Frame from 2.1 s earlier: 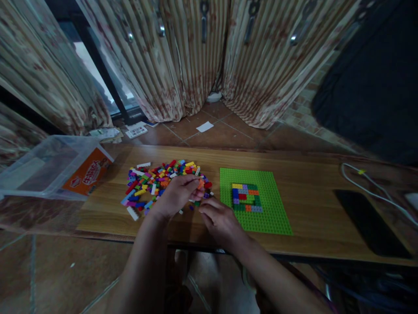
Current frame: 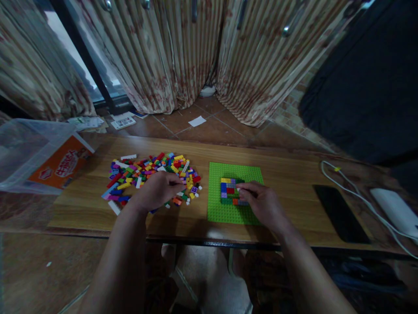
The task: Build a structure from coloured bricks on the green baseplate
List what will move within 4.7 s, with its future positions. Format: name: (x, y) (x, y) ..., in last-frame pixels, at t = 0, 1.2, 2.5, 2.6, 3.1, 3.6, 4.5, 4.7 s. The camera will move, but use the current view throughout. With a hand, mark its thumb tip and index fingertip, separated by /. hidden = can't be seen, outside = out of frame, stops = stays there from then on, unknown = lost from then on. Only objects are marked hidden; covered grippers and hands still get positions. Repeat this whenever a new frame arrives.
small white brick: (238, 189) (244, 192) (230, 195) stops
left hand: (186, 189)/(182, 195) (198, 183)/(199, 187) (195, 184)/(198, 188) (195, 184)/(197, 188) (193, 185)/(197, 188) (194, 185)/(196, 190) (192, 191)/(197, 193) (191, 192)/(196, 195)
right hand: (240, 190)/(235, 188) (246, 192)/(243, 194) (233, 194)/(232, 198) stops

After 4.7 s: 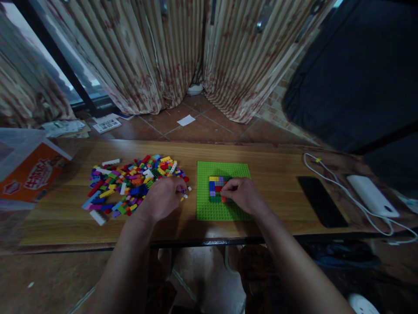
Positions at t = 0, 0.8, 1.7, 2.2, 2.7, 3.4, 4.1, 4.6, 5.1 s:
light purple brick: (182, 189) (192, 183) (226, 187) (219, 192) (219, 192) (217, 192) (217, 192) (215, 193) (219, 195)
left hand: (179, 194)/(185, 196) (190, 186)/(191, 185) (210, 181)/(208, 181) (208, 186)/(211, 187) (208, 187)/(211, 188) (207, 187)/(210, 188) (207, 189)/(212, 190) (211, 193)/(215, 194) (210, 191)/(219, 191)
right hand: (222, 192)/(222, 195) (244, 172)/(243, 174) (224, 191)/(221, 188) (219, 196)/(215, 191) (217, 197)/(214, 191) (218, 193)/(215, 192) (217, 194)/(215, 193) (218, 194)/(215, 196) (232, 185)/(228, 185)

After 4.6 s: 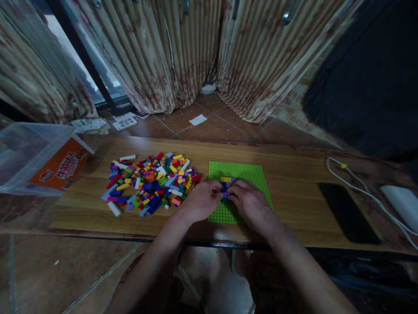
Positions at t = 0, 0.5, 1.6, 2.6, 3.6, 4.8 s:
left hand: (221, 194)/(226, 195) (221, 192)/(230, 192) (229, 207)/(226, 204) (229, 209)/(232, 197) (153, 176)/(163, 174) (155, 177)/(166, 172)
right hand: (229, 195)/(226, 196) (245, 187)/(240, 186) (239, 194)/(241, 200) (241, 186)/(242, 187) (193, 191)/(189, 193) (200, 191)/(195, 192)

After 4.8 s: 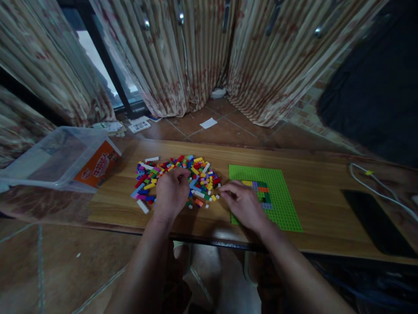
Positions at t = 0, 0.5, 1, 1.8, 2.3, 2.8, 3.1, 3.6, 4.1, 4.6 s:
orange brick: (199, 202) (198, 202) (204, 193) (221, 178) (269, 175) (275, 185) (269, 192) (261, 197) stops
left hand: (182, 177)/(190, 173) (185, 176)/(193, 175) (190, 176)/(196, 175) (222, 185)/(220, 183) (211, 188)/(218, 188) (234, 188)/(239, 190) (248, 198)/(253, 198) (252, 204)/(257, 199) stops
right hand: (224, 193)/(218, 193) (201, 205)/(197, 203) (204, 194)/(203, 196) (222, 182)/(222, 182) (274, 174)/(270, 171) (275, 193)/(274, 184) (270, 196)/(266, 190) (264, 201)/(259, 195) (266, 201)/(261, 194) (271, 191)/(267, 190)

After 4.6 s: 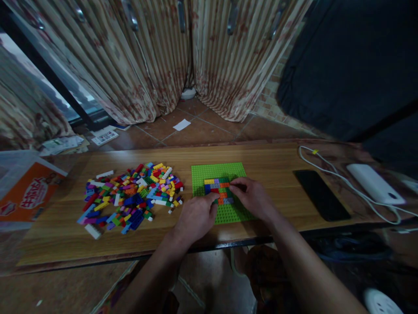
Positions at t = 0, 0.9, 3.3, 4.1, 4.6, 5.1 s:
left hand: (215, 205)/(219, 199) (202, 195)/(206, 187) (215, 249)/(226, 232) (169, 228)/(186, 211) (143, 230)/(172, 210) (214, 190)/(217, 192)
right hand: (231, 187)/(228, 187) (227, 197)/(218, 197) (163, 190)/(167, 188) (145, 170)/(142, 172) (175, 204)/(170, 198) (215, 191)/(216, 183)

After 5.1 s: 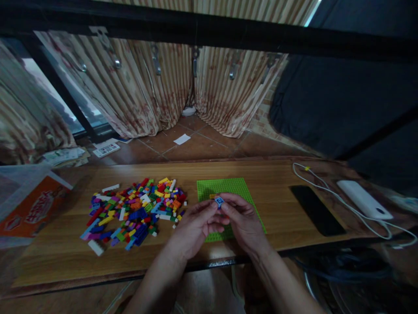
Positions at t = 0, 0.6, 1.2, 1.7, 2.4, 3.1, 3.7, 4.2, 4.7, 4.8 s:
light blue brick: (219, 201) (235, 196) (232, 208) stops
left hand: (221, 205)/(222, 207) (221, 205)/(220, 211) (181, 206)/(182, 215) (166, 209)/(164, 213) (228, 223)/(230, 213) (234, 224)/(235, 216) (238, 226)/(240, 220) (240, 229)/(239, 218) (240, 232)/(237, 215) (239, 233)/(236, 214)
right hand: (221, 206)/(221, 198) (241, 197)/(240, 193) (232, 213)/(230, 208) (232, 213)/(225, 209) (232, 207)/(232, 211) (233, 209)/(230, 211) (233, 210)/(232, 214) stops

